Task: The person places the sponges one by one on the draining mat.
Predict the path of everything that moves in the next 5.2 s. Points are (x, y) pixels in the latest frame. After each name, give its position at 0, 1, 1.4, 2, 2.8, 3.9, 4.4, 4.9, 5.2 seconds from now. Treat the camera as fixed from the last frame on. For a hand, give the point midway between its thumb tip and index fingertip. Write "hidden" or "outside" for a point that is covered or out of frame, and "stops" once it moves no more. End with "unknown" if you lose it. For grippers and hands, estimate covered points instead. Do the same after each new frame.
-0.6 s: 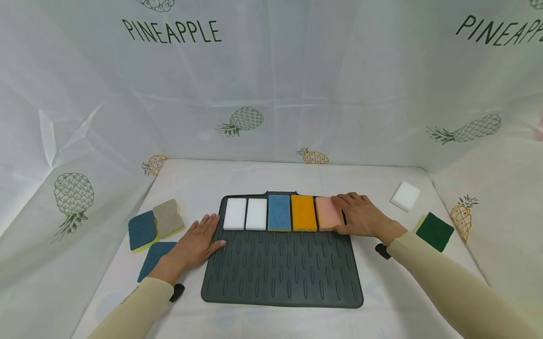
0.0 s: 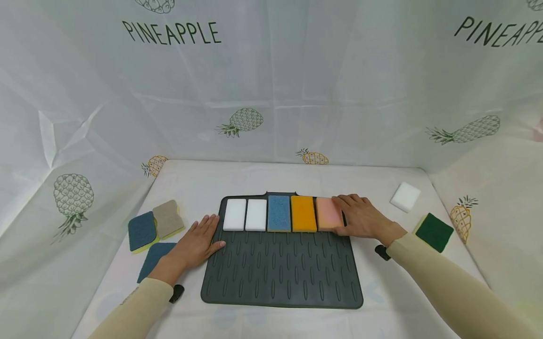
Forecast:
white sponge: (406, 197) (406, 197) (406, 197) (406, 197) (405, 196) (355, 186) (314, 196) (279, 212) (258, 227)
right hand: (337, 215) (376, 195) (409, 193) (419, 195) (419, 203) (366, 190) (323, 197) (286, 214) (263, 229)

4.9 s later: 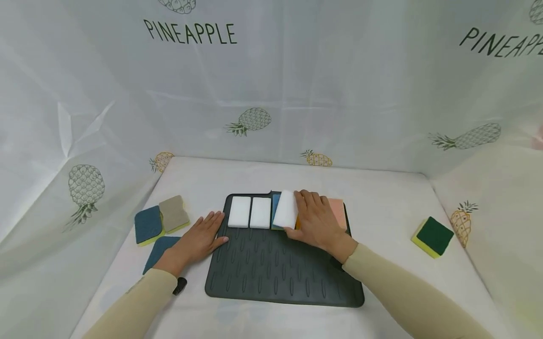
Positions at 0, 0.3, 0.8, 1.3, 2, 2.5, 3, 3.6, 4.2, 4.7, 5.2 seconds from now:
white sponge: (286, 209) (265, 224) (238, 248) (232, 261) stops
right hand: (292, 212) (269, 226) (241, 252) (233, 264) (233, 264) (234, 261) (268, 235) (364, 214) (434, 229) (448, 230) (441, 236)

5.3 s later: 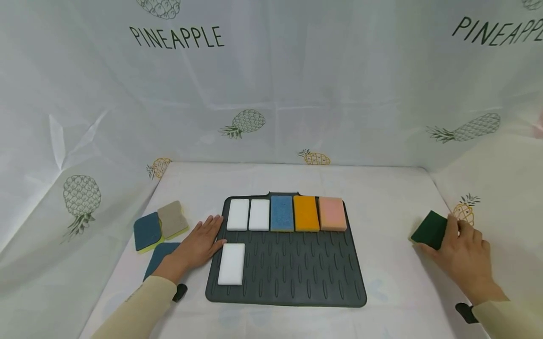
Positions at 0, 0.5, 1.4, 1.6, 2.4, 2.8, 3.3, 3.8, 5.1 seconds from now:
green and yellow sponge: (431, 231) (411, 219) (293, 234) (278, 243) (258, 261) stops
right hand: (442, 234) (424, 223) (299, 238) (282, 247) (261, 265) (260, 267) (260, 266) (296, 237) (354, 239)

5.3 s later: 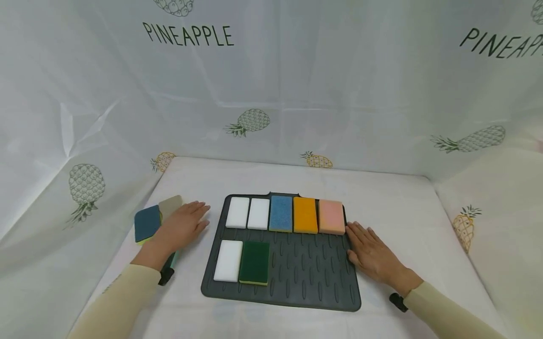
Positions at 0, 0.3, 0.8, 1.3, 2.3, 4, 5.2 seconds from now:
gray-beige wavy sponge: (171, 207) (171, 207) (175, 213) (174, 213) (191, 203) (288, 263) (283, 263)
left hand: (204, 217) (176, 211) (167, 215) (166, 214) (185, 206) (288, 266) (282, 266)

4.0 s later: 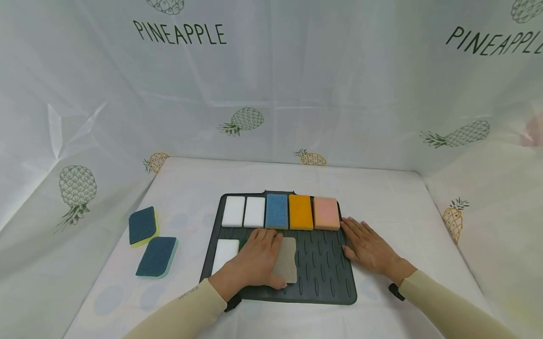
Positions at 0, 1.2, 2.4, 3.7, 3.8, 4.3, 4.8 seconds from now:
dark blue and mint sponge: (157, 256) (157, 256) (157, 256) (155, 263) (155, 259) (182, 232) (219, 217)
left hand: (285, 263) (279, 263) (164, 249) (150, 266) (151, 264) (176, 236) (214, 221)

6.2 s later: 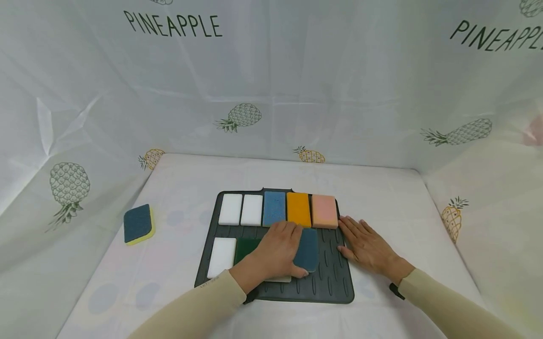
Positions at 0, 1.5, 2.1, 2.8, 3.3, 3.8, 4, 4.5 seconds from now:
left hand: (307, 253) (307, 263) (307, 264) (294, 240) (222, 217) (147, 216) (138, 220) (137, 225)

